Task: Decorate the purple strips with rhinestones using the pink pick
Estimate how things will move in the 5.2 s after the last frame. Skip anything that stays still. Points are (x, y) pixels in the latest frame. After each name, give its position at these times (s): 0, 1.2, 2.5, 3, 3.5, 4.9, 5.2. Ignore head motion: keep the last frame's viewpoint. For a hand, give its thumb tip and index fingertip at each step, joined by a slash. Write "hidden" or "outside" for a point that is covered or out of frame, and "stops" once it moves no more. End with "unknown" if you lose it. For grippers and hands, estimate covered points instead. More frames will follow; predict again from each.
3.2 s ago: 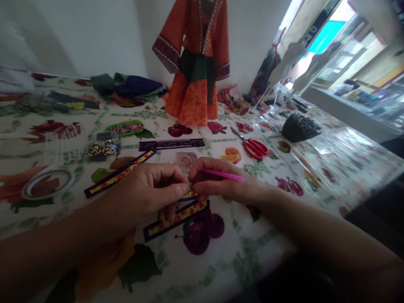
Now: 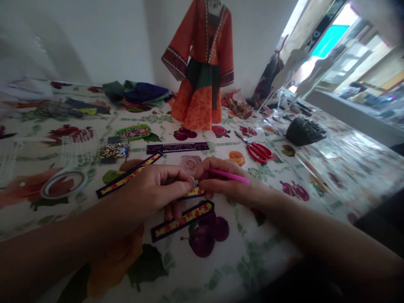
left hand: (196, 184)/(197, 192) (197, 195)/(194, 195) (195, 185)/(193, 192) (196, 186)/(192, 192) unknown

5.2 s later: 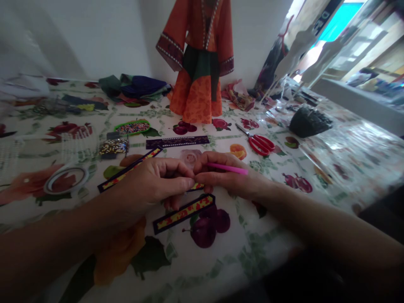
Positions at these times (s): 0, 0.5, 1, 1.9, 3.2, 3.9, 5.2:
pink rhinestone pick: (226, 168) (225, 168) (226, 167) (228, 165) (234, 165) (245, 154) (255, 123)
purple strip with yellow floral center: (194, 186) (192, 185) (190, 185) (186, 185) (186, 182) (186, 183) (183, 186)
right hand: (194, 181)/(196, 174) (195, 180)/(196, 172) (197, 179)/(197, 173) (199, 176)/(197, 168) (214, 164)/(206, 159) (225, 145)/(211, 138) (225, 126)/(224, 125)

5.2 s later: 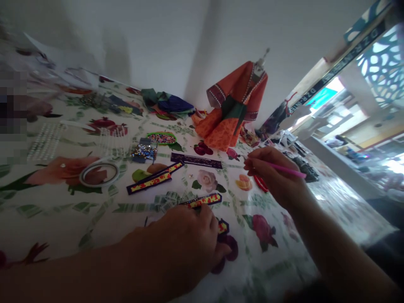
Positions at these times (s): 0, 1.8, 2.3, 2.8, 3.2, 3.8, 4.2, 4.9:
pink rhinestone pick: (276, 167) (211, 167) (216, 164) (236, 166) (236, 188) (239, 193) (235, 193) (233, 193)
right hand: (251, 162)/(249, 160) (195, 173)/(197, 181) (198, 171)/(201, 176) (214, 178)/(216, 184) (217, 193)/(215, 194) (219, 195)/(216, 195) (216, 197)/(214, 197) (216, 196)/(213, 196)

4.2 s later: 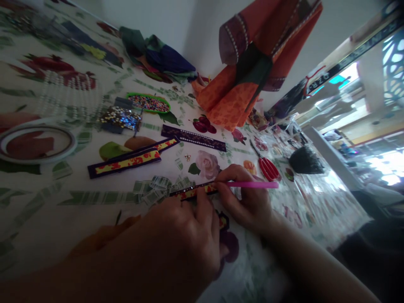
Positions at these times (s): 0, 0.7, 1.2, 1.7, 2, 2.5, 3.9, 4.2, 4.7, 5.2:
pink rhinestone pick: (244, 184) (242, 184) (240, 183) (258, 191) (249, 187) (241, 185) (220, 146) (219, 147) (217, 148) (223, 145)
purple strip with yellow floral center: (192, 194) (192, 193) (192, 192) (192, 192) (192, 193) (192, 193) (200, 189) stops
left hand: (209, 235)/(212, 208) (209, 232)/(211, 207) (209, 233)/(210, 207) (209, 232)/(213, 208) (212, 233)/(213, 204) (221, 238)/(222, 207) (214, 234)/(200, 220) (215, 231)/(200, 217) (215, 234)/(200, 221) (216, 236)/(203, 215)
right hand: (218, 186)/(216, 187) (218, 185)/(215, 186) (216, 186)/(213, 184) (227, 190)/(224, 192) (222, 186)/(219, 187) (216, 186)/(213, 187) (199, 151)/(199, 156) (198, 152)/(198, 157) (196, 153)/(195, 159) (201, 149)/(201, 157)

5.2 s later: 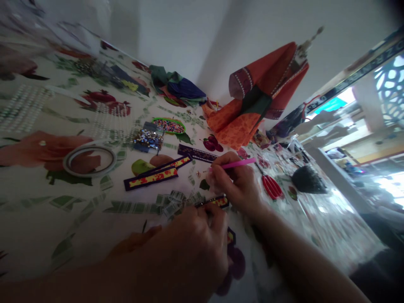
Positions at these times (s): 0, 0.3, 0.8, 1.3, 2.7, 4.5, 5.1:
pink rhinestone pick: (232, 165) (256, 171) (253, 199) (252, 198) (269, 208) (233, 171) (227, 172)
left hand: (224, 251)/(212, 229) (218, 254)/(208, 228) (214, 248)/(220, 229) (214, 244)/(219, 231) (219, 253)/(219, 228) (215, 246)/(211, 230) (217, 243)/(212, 226)
right hand: (213, 168)/(213, 174) (229, 176)/(228, 183) (231, 201)/(230, 199) (229, 200)/(228, 199) (238, 202)/(238, 203) (214, 173)/(213, 179) (208, 176)/(208, 178)

